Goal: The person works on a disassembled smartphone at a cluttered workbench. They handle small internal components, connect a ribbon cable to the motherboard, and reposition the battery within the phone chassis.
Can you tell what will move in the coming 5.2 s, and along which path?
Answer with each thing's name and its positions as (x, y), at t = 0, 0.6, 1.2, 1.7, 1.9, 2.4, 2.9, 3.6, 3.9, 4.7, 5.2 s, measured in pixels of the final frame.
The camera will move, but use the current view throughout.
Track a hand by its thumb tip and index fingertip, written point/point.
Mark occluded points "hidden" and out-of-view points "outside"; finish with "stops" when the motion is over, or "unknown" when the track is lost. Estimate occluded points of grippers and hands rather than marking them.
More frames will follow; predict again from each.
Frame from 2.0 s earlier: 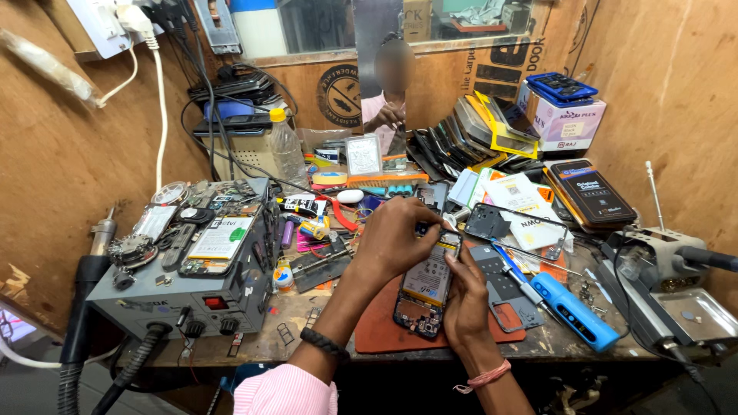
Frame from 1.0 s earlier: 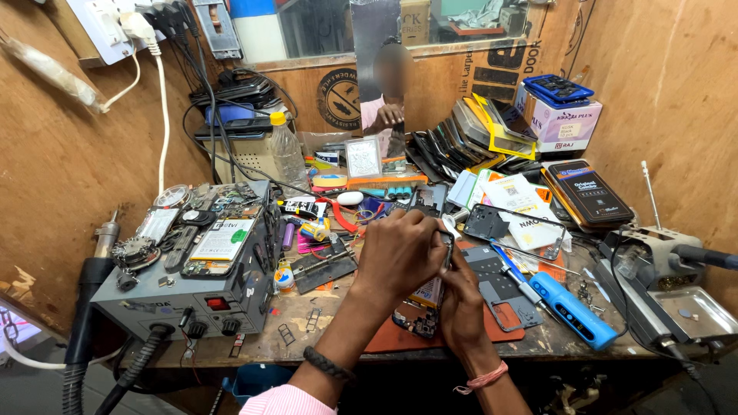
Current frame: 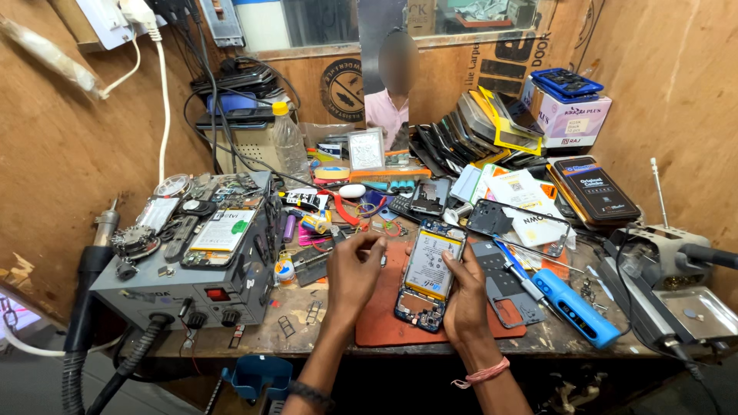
left hand: (382, 238)/(382, 238) (409, 227)/(409, 227) (413, 234)/(413, 228) (423, 250)/(419, 232) (423, 250)/(420, 231) (426, 250)/(418, 233) (429, 252)/(421, 236) (427, 251)/(420, 238) (428, 248)/(421, 231) (437, 234)/(436, 232) (435, 234)/(434, 231)

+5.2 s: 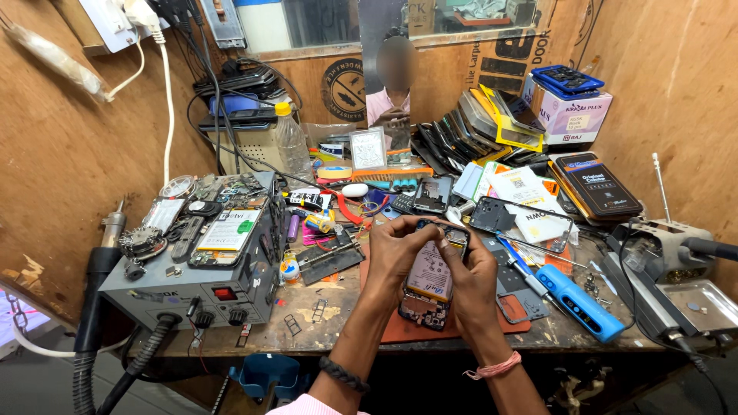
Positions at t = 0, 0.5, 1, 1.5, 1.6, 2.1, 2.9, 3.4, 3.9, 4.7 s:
left hand: (437, 229)/(437, 227) (438, 230)/(435, 224) (444, 234)/(439, 214) (444, 236)/(440, 215) (442, 237)/(440, 214) (442, 234)/(439, 216) (441, 232)/(437, 219) (441, 233)/(438, 215) stops

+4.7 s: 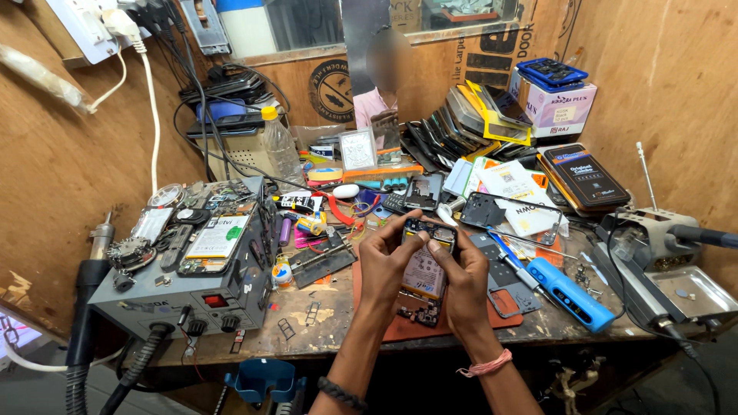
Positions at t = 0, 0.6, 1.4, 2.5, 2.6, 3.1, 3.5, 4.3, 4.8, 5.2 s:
opened smartphone with exposed battery: (423, 274) (421, 273) (391, 274) stops
left hand: (425, 234)/(423, 210) (419, 236)/(413, 224) (359, 263)/(361, 247) (360, 265)/(358, 244) stops
right hand: (434, 243)/(428, 226) (431, 237)/(424, 224) (379, 251)/(388, 228) (368, 259)/(367, 256) (368, 258)/(368, 257) (366, 258)/(369, 256) stops

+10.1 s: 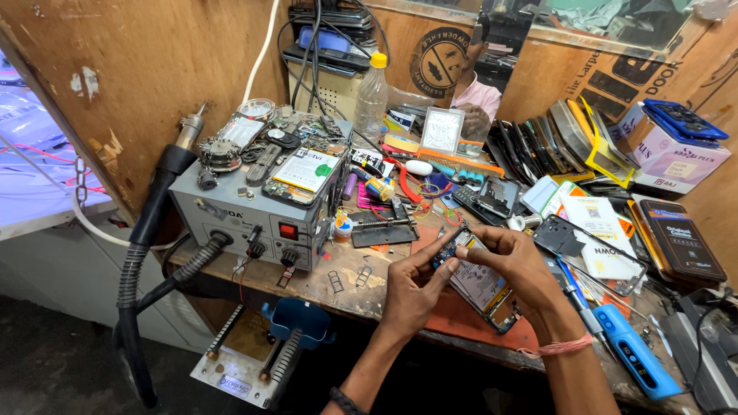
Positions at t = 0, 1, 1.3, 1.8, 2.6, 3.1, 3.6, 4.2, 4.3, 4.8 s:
opened smartphone with exposed battery: (476, 281) (474, 281) (473, 282) (473, 282) (477, 279) (476, 273) (486, 275) (492, 273) stops
left hand: (457, 263)/(452, 229) (457, 265)/(452, 234) (458, 266)/(452, 234) (459, 268)/(452, 235) (463, 270)/(455, 233) (436, 250)/(437, 229) (456, 261)/(447, 252) (469, 255)/(462, 244) stops
right hand: (462, 254)/(455, 239) (461, 251)/(458, 242) (461, 250)/(457, 242) (459, 251)/(460, 244) (472, 251)/(466, 235) (467, 300)/(485, 240) (475, 297)/(496, 240) (479, 290)/(510, 243) stops

